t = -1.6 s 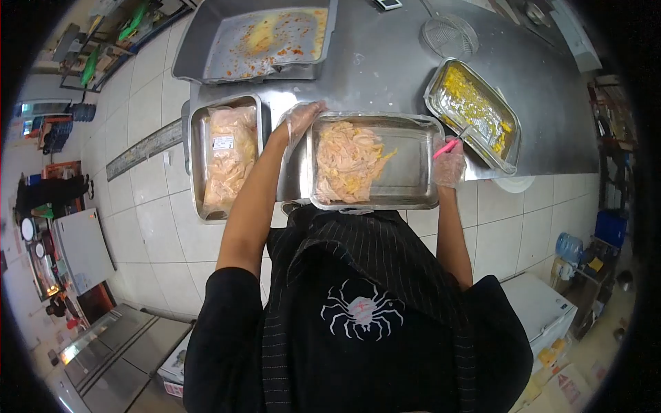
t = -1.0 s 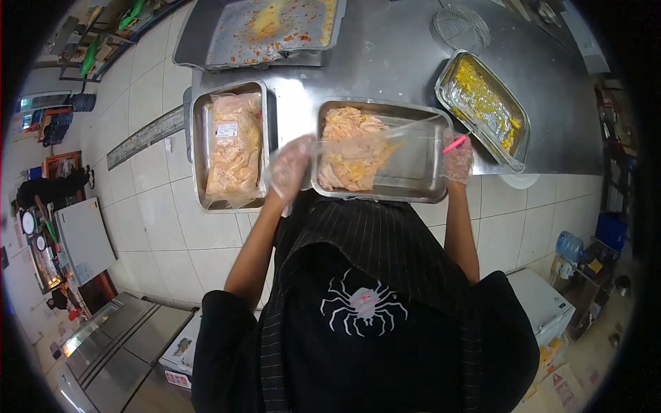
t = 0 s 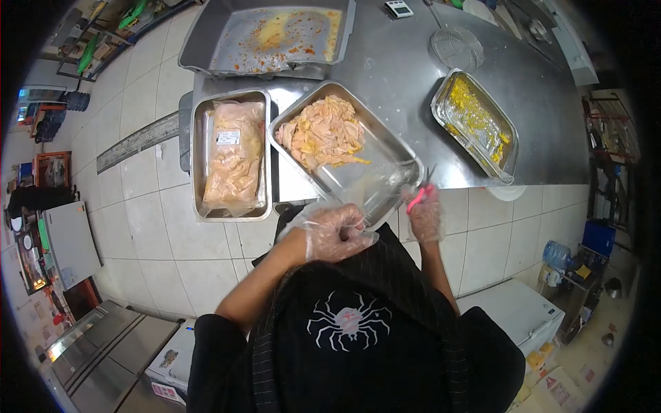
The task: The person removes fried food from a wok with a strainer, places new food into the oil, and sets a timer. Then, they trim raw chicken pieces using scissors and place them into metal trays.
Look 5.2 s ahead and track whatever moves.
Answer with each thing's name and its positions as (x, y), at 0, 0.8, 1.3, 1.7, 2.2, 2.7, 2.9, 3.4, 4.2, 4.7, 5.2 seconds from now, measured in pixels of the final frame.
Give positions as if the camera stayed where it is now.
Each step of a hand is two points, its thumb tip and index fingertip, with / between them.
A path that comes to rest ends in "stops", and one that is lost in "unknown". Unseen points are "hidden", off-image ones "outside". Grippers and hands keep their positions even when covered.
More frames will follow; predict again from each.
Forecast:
pink-handled scissors: (422, 191) (459, 233) (605, 174) (514, 104) (527, 129) (265, 104) (239, 126) (246, 110) (199, 124) (180, 135) (204, 120)
steel tray of loose chicken pieces: (347, 155) (348, 155) (320, 162) (323, 155) (329, 146) (307, 154) stops
sheet of clear plastic wrap: (367, 196) (417, 216) (567, 181) (512, 151) (491, 145) stops
labelled plastic bag of raw chicken: (234, 156) (234, 156) (234, 156) (234, 156) (234, 156) (216, 165) (181, 175) (174, 158) (170, 164) (149, 198) (139, 186)
left hand: (360, 234)/(350, 225) (311, 161)/(307, 159) (285, 133)/(276, 108) (325, 107)/(328, 86) (287, 122)/(282, 109) (221, 210)/(216, 198) (176, 189)/(176, 184) (181, 111)/(186, 96) (168, 118)/(174, 104) (110, 119)/(128, 95) (61, 116)/(80, 95)
right hand: (402, 190)/(415, 184) (444, 244)/(444, 235) (596, 176)/(599, 158) (516, 101)/(520, 101) (510, 122)/(518, 104) (243, 121)/(243, 105) (224, 154)/(239, 118) (255, 144)/(268, 89) (215, 140)/(223, 104) (182, 146)/(170, 128) (209, 145)/(217, 133)

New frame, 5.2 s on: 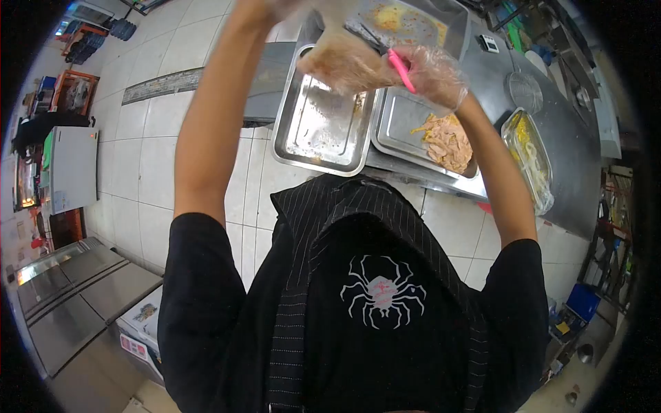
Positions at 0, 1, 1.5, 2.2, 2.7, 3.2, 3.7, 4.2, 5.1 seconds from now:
pink-handled scissors: (390, 54) (484, 149) (484, 146) (486, 143) (503, 138) (459, 93) (476, 76) (477, 79) (485, 117)
labelled plastic bag of raw chicken: (344, 60) (319, 98) (321, 100) (353, 89) stops
raw chicken skin piece: hidden hidden hidden (341, 114) (351, 108) (436, 106) (449, 113) (421, 94) (446, 100)
left hand: outside (305, 127)/(309, 123) (315, 136)/(311, 122) (337, 77)/(333, 77) (343, 75)/(343, 55) (438, 69)/(414, 51) (448, 103)/(438, 95) (429, 79)/(428, 83) (450, 73)/(443, 74)
right hand: (386, 76)/(393, 70) (477, 134)/(488, 140) (482, 141)/(487, 139) (478, 137)/(485, 136) (496, 126)/(509, 123) (447, 94)/(446, 88) (470, 91)/(463, 80) (466, 77)/(461, 76) (471, 112)/(472, 107)

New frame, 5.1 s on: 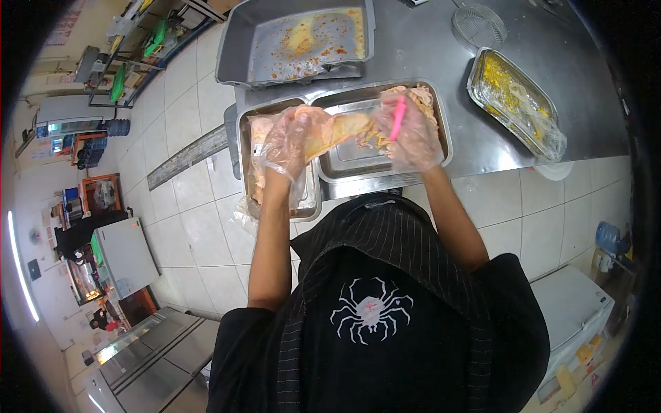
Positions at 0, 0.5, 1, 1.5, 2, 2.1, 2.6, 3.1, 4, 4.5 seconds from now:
pink-handled scissors: (400, 109) (343, 164) (342, 169) (350, 160) (353, 153) (349, 163) (350, 161) (358, 146) (328, 117) (326, 71)
raw chicken skin piece: (333, 130) (335, 129) (343, 131) (336, 133) (336, 145) (333, 147) (333, 155) (324, 159) (319, 152) (295, 135)
left hand: (306, 110)/(311, 108) (319, 110)/(320, 107) (324, 116)/(321, 106) (324, 126)/(315, 113) (324, 140)/(314, 129) (319, 136)/(311, 124) (319, 144)/(315, 135) (308, 137)/(308, 130) (304, 155)/(308, 148) (266, 164)/(271, 163)
right hand: (377, 117)/(380, 107) (335, 176)/(325, 180) (333, 192)/(325, 183) (343, 187)/(336, 176) (351, 172)/(341, 175) (345, 185)/(344, 190) (343, 179)/(337, 179) (343, 161)/(336, 162) (306, 150)/(309, 138) (293, 98)/(295, 87)

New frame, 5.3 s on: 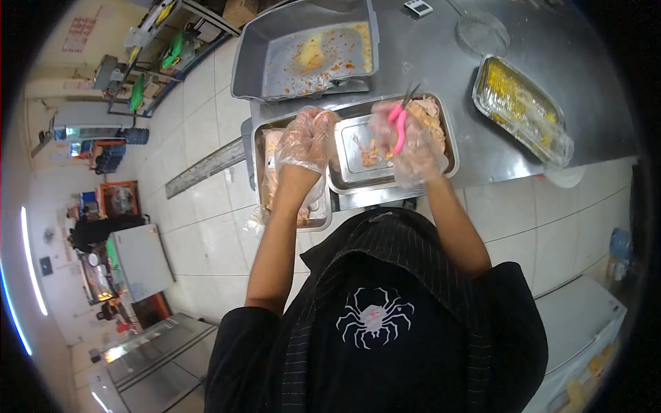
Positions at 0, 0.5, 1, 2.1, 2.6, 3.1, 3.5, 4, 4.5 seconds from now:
pink-handled scissors: (400, 113) (353, 160) (362, 149) (403, 139) (355, 166) (395, 172) (428, 166) (365, 159) (318, 101)
labelled plastic bag of raw chicken: (274, 160) (274, 160) (274, 160) (274, 160) (274, 160) (274, 160) (285, 170) (276, 171) (263, 187)
raw chicken skin piece: (326, 132) (315, 130) (317, 134) (325, 154) (317, 146) (362, 158) stops
raw chicken skin piece: hidden hidden hidden hidden hidden hidden hidden (283, 201) (275, 144)
left hand: (329, 116)/(329, 119) (345, 111)/(341, 110) (345, 121)/(336, 113) (336, 135)/(332, 116) (338, 145)/(332, 122) (357, 155)/(351, 126) (283, 205)/(274, 203) (274, 190)/(274, 188) (256, 140)/(267, 144)
right hand: (381, 129)/(374, 116) (351, 155)/(336, 168) (351, 161)/(345, 165) (405, 127)/(384, 130) (352, 162)/(347, 178) (389, 163)/(378, 173) (415, 158)/(409, 164) (349, 169)/(349, 166) (294, 124)/(296, 115)

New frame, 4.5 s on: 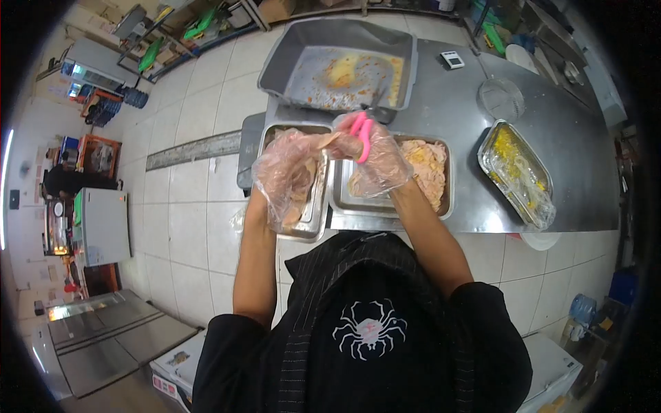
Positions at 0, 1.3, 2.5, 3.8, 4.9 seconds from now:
pink-handled scissors: (366, 122) (438, 121) (384, 193) (379, 168) (412, 159)
raw chicken skin piece: (315, 148) (378, 148) (362, 113) (367, 139) (369, 182)
left hand: (301, 138)/(308, 145) (346, 132)/(343, 113) (372, 112)/(363, 106) (360, 143)/(349, 124) (350, 180)/(344, 179)
right hand: (338, 135)/(339, 127) (410, 130)/(415, 116) (394, 189)/(373, 184) (371, 186)/(368, 187) (393, 168)/(391, 164)

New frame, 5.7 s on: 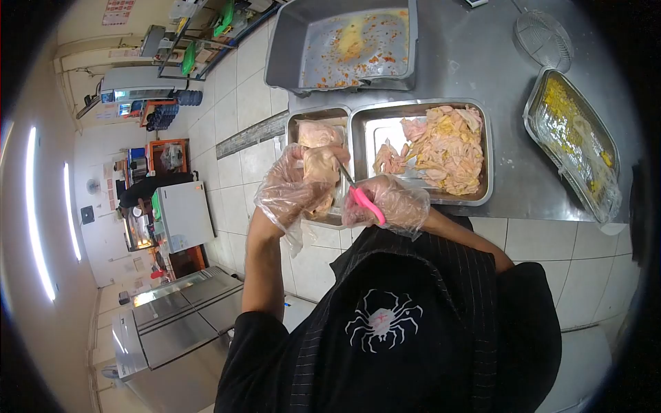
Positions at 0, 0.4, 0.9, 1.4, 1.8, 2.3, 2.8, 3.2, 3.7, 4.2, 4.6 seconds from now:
pink-handled scissors: (355, 191) (347, 192) (357, 186) (392, 143) (407, 152) (352, 176) (349, 173) (353, 169) (384, 151) (419, 158) (367, 185)
raw chicken skin piece: (321, 168) (324, 183) (332, 195) (338, 171) (305, 163) (330, 150) (327, 167) (329, 164) (349, 190) (347, 156) (350, 176)
left hand: (326, 179)/(311, 152) (328, 208)/(313, 171) (345, 220)/(338, 180) (318, 174)/(315, 165) (317, 153)/(318, 154) (322, 141)/(320, 132) (323, 160)/(315, 148) (323, 170)/(315, 157) (326, 158)/(344, 142) (342, 145)/(348, 140) (339, 173)/(338, 128)
right hand: (348, 208)/(347, 204) (342, 221)/(340, 209) (354, 210)/(358, 203) (371, 152)/(376, 141) (391, 152)/(386, 152) (337, 189)/(344, 197) (335, 204)/(341, 192) (343, 206)/(347, 187) (365, 180)/(357, 171) (405, 164)/(394, 155) (364, 208)/(355, 209)

